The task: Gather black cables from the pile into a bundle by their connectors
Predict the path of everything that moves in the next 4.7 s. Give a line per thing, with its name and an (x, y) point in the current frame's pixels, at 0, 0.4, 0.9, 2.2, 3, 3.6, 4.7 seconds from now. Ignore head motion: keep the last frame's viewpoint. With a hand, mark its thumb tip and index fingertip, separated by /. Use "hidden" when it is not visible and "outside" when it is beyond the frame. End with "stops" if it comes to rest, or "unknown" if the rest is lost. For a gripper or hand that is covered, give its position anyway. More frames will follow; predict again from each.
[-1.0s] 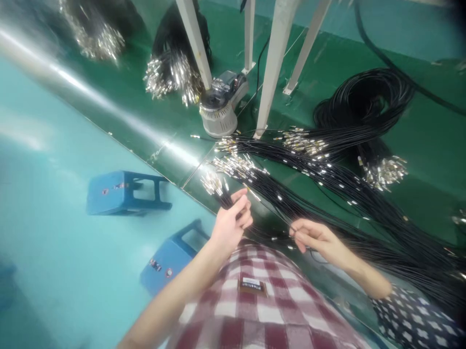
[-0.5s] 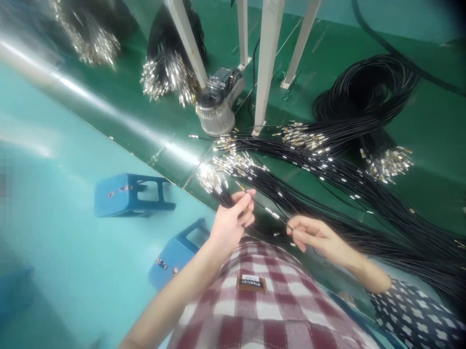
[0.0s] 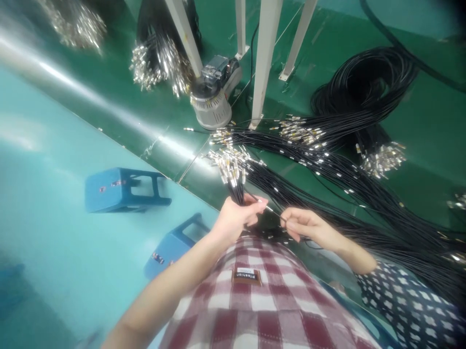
bundle of black cables with metal connectors: (237, 192) (223, 190) (217, 193) (218, 198) (224, 196) (220, 194) (219, 192)
black cable with metal connector: (277, 215) (273, 213) (258, 205) hidden hidden hidden hidden
black cable with metal connector: hidden hidden hidden (267, 169) (257, 200) (265, 200) hidden
left hand: (266, 204)/(262, 203) (254, 195)/(246, 200) (245, 191)/(239, 196) (234, 189)/(233, 205) (253, 199)/(253, 198) (244, 192)/(246, 188) (239, 190)/(242, 185)
right hand: (287, 224)/(284, 229) (301, 236)/(300, 242) (272, 217)/(278, 230) (269, 176)/(269, 179) (258, 208)/(262, 210) (278, 210)/(276, 217) (279, 211)/(282, 214)

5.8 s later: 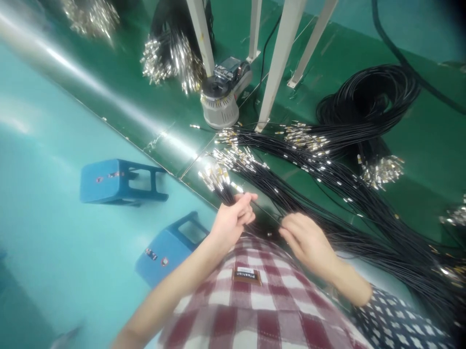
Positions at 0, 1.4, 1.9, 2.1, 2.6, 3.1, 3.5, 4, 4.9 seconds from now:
black cable with metal connector: hidden (295, 190) (279, 220) (275, 218) (252, 202) (270, 224) (250, 211) hidden hidden
left hand: (253, 195)/(257, 202) (248, 193)/(244, 221) (257, 195)/(257, 204) (258, 200)/(260, 199) (252, 201)/(254, 206) (247, 193)/(249, 199) (245, 191)/(250, 202) (233, 185)/(229, 208) (238, 189)/(230, 208)
right hand: (280, 229)/(280, 235) (307, 212)/(300, 206) (294, 245)/(289, 238) (292, 245)/(287, 238) (258, 213)/(265, 228) (286, 248)/(286, 252) (256, 215)/(257, 230) (271, 186)/(272, 188) (288, 191)/(287, 196)

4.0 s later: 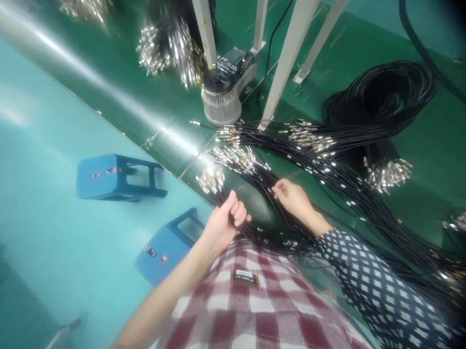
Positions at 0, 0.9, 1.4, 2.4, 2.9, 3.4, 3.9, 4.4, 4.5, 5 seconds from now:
bundle of black cables with metal connectors: (221, 198) (223, 199) (227, 195) (245, 210) (248, 208) (250, 209) (256, 217) (257, 220) (257, 221) (264, 224)
black cable with metal connector: hidden (286, 187) (279, 226) (281, 224) (292, 238) (291, 240) (288, 240) (284, 239) (285, 240) (292, 238)
left hand: (235, 191)/(231, 215) (241, 194)/(232, 215) (252, 197)/(258, 195) (278, 220)/(272, 224) (282, 216)/(274, 224) (284, 219)/(276, 224) (290, 229)/(279, 218) (290, 232)/(282, 223) (290, 231)/(281, 222) (295, 236)/(285, 222)
right hand: (274, 189)/(274, 191) (291, 195)/(290, 200) (290, 245)/(290, 253) (287, 238)/(284, 238) (288, 244)/(291, 248) (292, 246)/(295, 254) (292, 242)/(290, 238) (289, 238)/(290, 243) (292, 239)/(291, 244) (299, 244)/(299, 250)

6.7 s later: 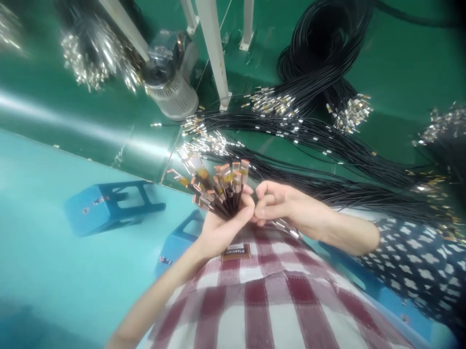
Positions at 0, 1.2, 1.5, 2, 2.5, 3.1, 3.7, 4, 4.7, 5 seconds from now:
bundle of black cables with metal connectors: (227, 204) (233, 210) (231, 211) (213, 195) (200, 188) (188, 194) (163, 178) (184, 176) (200, 181) (201, 180)
black cable with metal connector: (256, 206) (260, 219) (255, 216) (261, 209) (238, 201) (250, 194) hidden hidden hidden hidden
black cable with metal connector: hidden hidden hidden hidden hidden hidden (251, 141) (260, 150) (257, 184) (245, 182)
left hand: (255, 210)/(254, 202) (259, 213)/(256, 217) (257, 213)/(254, 217) (238, 196)/(236, 186) (229, 184)/(236, 188) (199, 181)/(207, 205) (182, 167)/(188, 208) (210, 166)/(214, 186) (241, 181)/(243, 186) (242, 180)/(241, 187)
right hand: (254, 216)/(260, 202) (260, 218)/(270, 243) (257, 217)/(269, 238) (268, 217)/(273, 234) (243, 205)/(248, 223) (267, 194)/(273, 199) (252, 145)/(251, 149) (262, 154)/(262, 166) (260, 195)/(257, 187) (247, 181)/(250, 187)

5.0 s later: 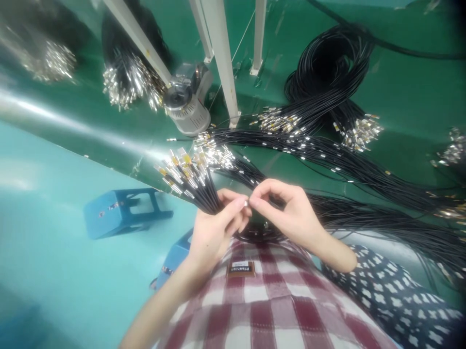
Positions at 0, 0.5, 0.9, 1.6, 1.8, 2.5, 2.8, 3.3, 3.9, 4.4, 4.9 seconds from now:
bundle of black cables with metal connectors: (208, 198) (215, 199) (212, 196) (216, 206) (214, 205) (215, 207) (219, 208) (220, 205) (222, 204) (223, 200) (218, 201)
black cable with metal connector: (249, 201) (249, 205) (261, 211) (257, 213) (254, 213) (259, 215) (255, 215) (260, 212) stops
left hand: (245, 200)/(245, 206) (249, 205)/(242, 197) (245, 204)/(237, 197) (249, 208)/(241, 200) (248, 206)/(241, 200) (249, 208)/(242, 202) (250, 209)/(242, 201) (250, 206)/(243, 200) (256, 207)/(251, 210) (257, 207)/(253, 197) (252, 207)/(250, 204)
right hand: (250, 200)/(253, 206) (253, 205)/(254, 214) (262, 222)/(260, 211) (259, 218)/(255, 210) (257, 215)/(252, 214) (257, 221)/(258, 214) (255, 217)/(257, 218) (262, 207)/(256, 215) (261, 215)/(261, 224) stops

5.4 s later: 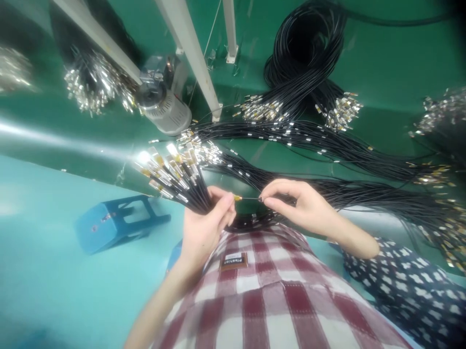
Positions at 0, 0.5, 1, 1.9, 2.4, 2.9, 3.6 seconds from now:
bundle of black cables with metal connectors: (198, 198) (202, 202) (197, 197) (192, 190) (185, 188) (179, 208) (181, 199)
black cable with metal connector: (255, 199) (244, 202) (247, 197) (231, 190) hidden hidden hidden
black cable with metal connector: hidden hidden hidden hidden hidden (239, 172) (248, 206)
left hand: (234, 194)/(229, 205) (237, 198)/(234, 209) (231, 192)/(229, 203) (215, 183)/(222, 186) (203, 178)/(207, 207) (197, 194)/(196, 222) (206, 188)/(216, 192)
right hand: (265, 201)/(263, 205) (246, 203)/(248, 214) (257, 203)/(255, 209) (238, 196)/(236, 201) (256, 198)/(258, 210) (240, 173)/(242, 174) (275, 218)/(277, 222)

